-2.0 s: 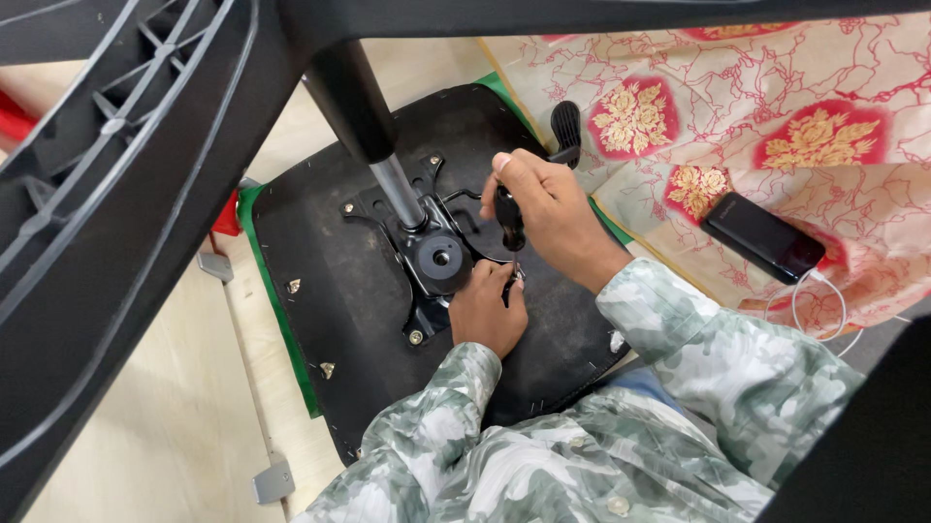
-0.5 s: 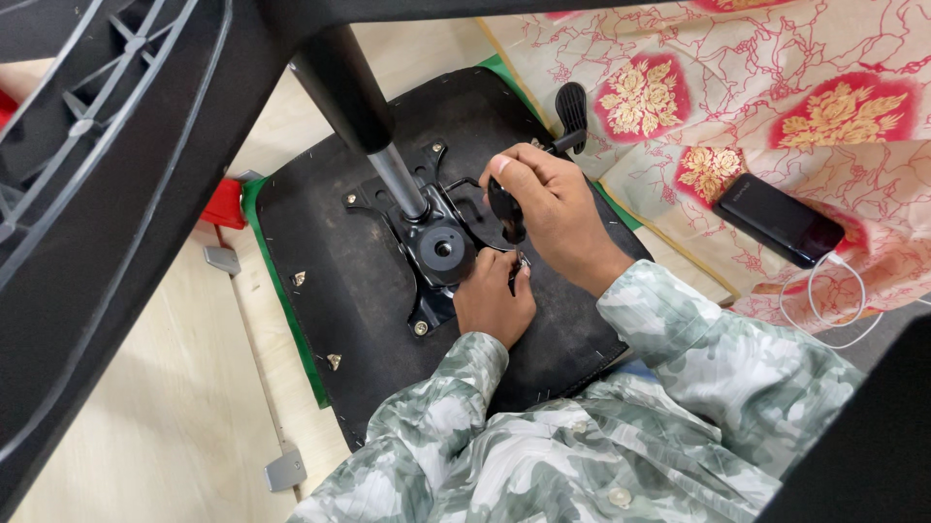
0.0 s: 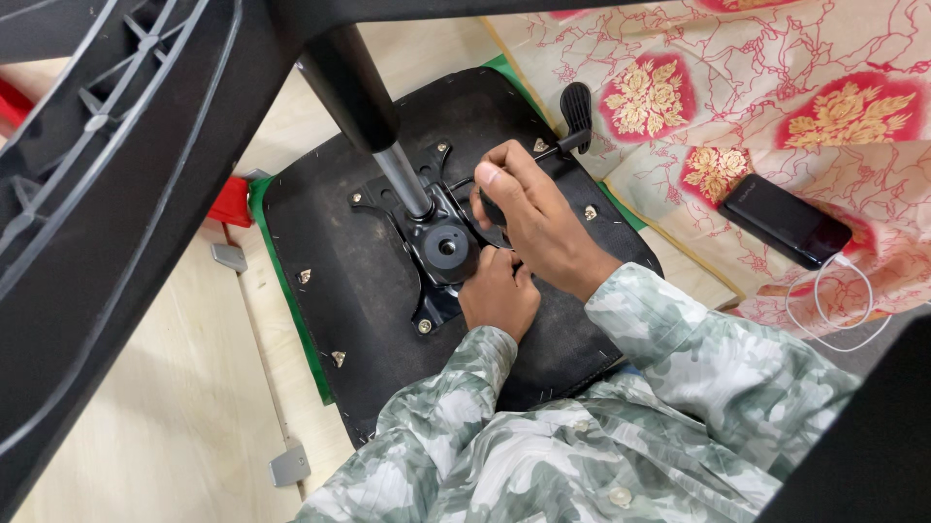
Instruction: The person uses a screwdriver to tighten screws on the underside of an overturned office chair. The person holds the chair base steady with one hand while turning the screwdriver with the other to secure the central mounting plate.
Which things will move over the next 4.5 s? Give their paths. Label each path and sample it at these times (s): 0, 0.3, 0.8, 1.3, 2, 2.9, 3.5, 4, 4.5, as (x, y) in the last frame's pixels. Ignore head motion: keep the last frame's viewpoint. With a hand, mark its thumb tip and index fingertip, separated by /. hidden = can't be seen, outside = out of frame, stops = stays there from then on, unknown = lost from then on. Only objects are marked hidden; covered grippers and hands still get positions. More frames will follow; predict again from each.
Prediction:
black-handled screwdriver: (499, 219) (509, 229) (508, 230) (504, 236) (518, 232) (516, 211) (506, 198) (496, 219) (502, 210)
left hand: (527, 268)/(520, 265) (532, 264)/(516, 271) (524, 271)/(521, 263) (530, 272)/(524, 267) (539, 265)/(520, 269) (539, 271)/(523, 267) (546, 268)/(527, 242) (540, 277)/(527, 258) (532, 275)/(525, 267)
right hand: (490, 172)/(484, 187) (486, 185)/(483, 191) (496, 180)/(481, 192) (490, 168)/(480, 208) (502, 196)/(495, 205) (511, 160)/(495, 195) (485, 205)/(481, 191) (482, 176)/(473, 193) (482, 195)/(485, 190)

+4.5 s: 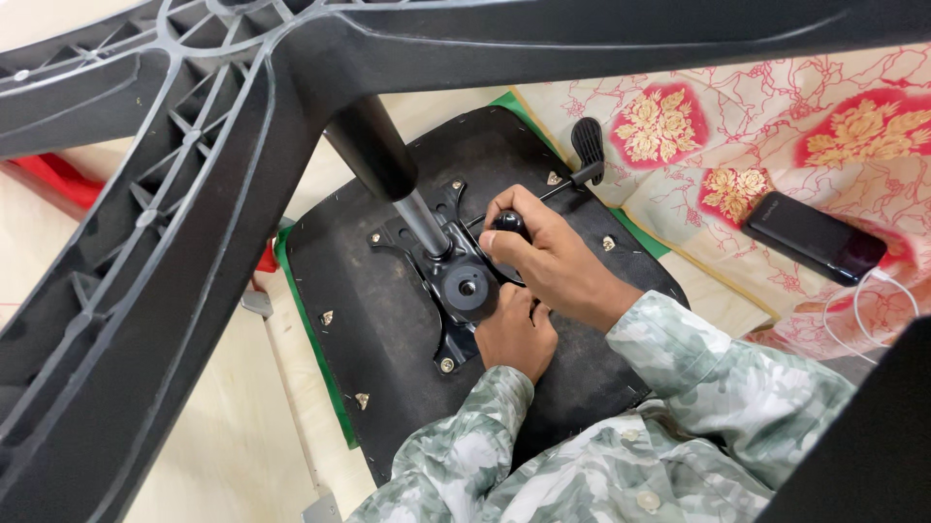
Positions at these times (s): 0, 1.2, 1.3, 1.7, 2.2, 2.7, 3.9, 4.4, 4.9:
black-handled screwdriver: (511, 253) (539, 258) (535, 262) (504, 259) (527, 266) (530, 262) (535, 270) (532, 264) (543, 267)
left hand: (546, 306)/(539, 298) (545, 304)/(540, 297) (545, 302)/(535, 301) (559, 301)/(526, 269) (553, 309)/(541, 306) (558, 308)/(545, 296) (552, 309)/(546, 299) (551, 307)/(541, 306) (552, 310)/(545, 300)
right hand: (489, 240)/(493, 234) (549, 208)/(519, 225) (538, 211)/(510, 233) (483, 259)/(485, 254) (510, 228)/(505, 232) (514, 222)/(498, 236) (528, 229)/(505, 235) (525, 200)/(506, 237) (525, 233)/(509, 229)

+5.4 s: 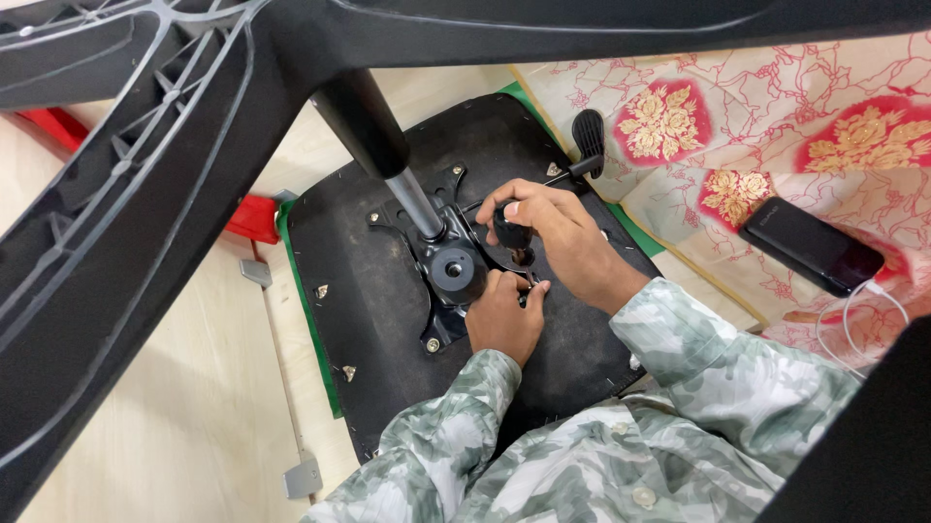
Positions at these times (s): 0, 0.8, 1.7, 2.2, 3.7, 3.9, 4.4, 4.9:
black-handled screwdriver: (519, 248) (490, 252) (520, 251) (519, 248) (520, 255) stops
right hand: (516, 209)/(489, 225) (479, 201)/(471, 226) (513, 192)/(494, 222) (505, 194)/(498, 210) (511, 179)/(491, 214) (516, 171)/(490, 202) (502, 224)/(479, 210) (514, 205)/(493, 208)

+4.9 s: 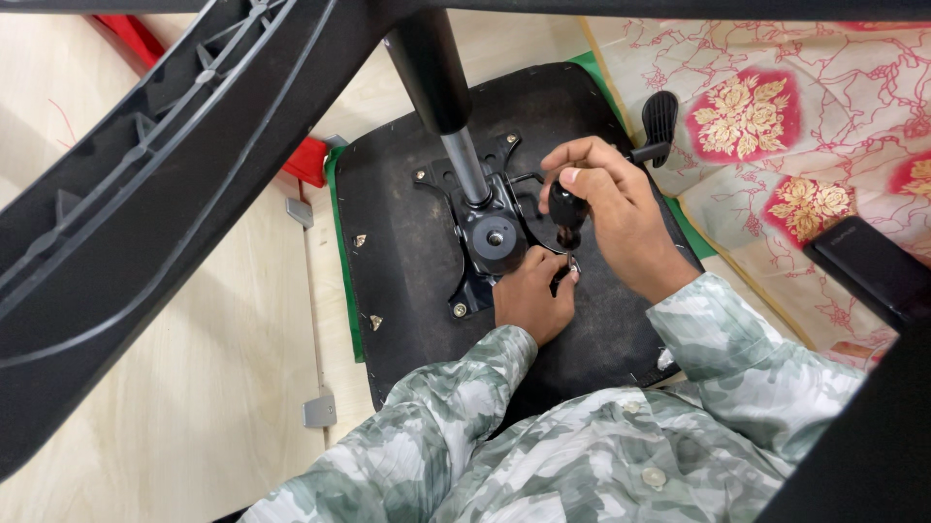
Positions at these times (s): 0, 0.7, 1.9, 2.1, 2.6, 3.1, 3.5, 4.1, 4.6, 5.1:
right hand: (572, 172)/(549, 174) (574, 184)/(552, 185) (578, 166)/(554, 169) (585, 153)/(559, 161) (579, 179)/(546, 185) (579, 170)/(572, 168) (596, 166)/(565, 174) (574, 178)/(563, 178) (598, 169)/(565, 179) (601, 142)/(564, 159)

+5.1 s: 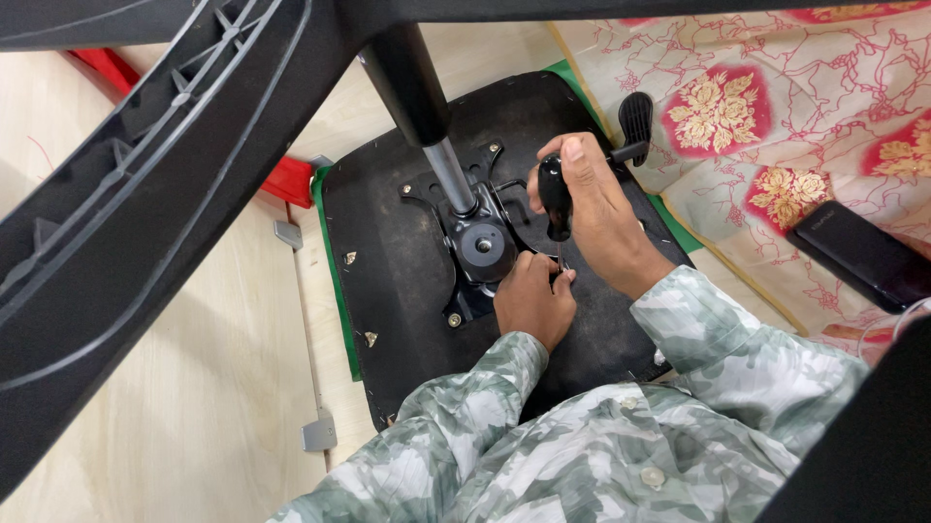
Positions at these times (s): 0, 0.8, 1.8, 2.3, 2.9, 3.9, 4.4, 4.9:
black-handled screwdriver: (559, 224) (557, 229) (631, 182) (608, 268) (595, 267) stops
right hand: (577, 146)/(543, 164) (571, 166)/(536, 186) (679, 84)/(666, 88) (598, 198)/(599, 206) (579, 246)/(594, 190) (577, 244)/(571, 202) stops

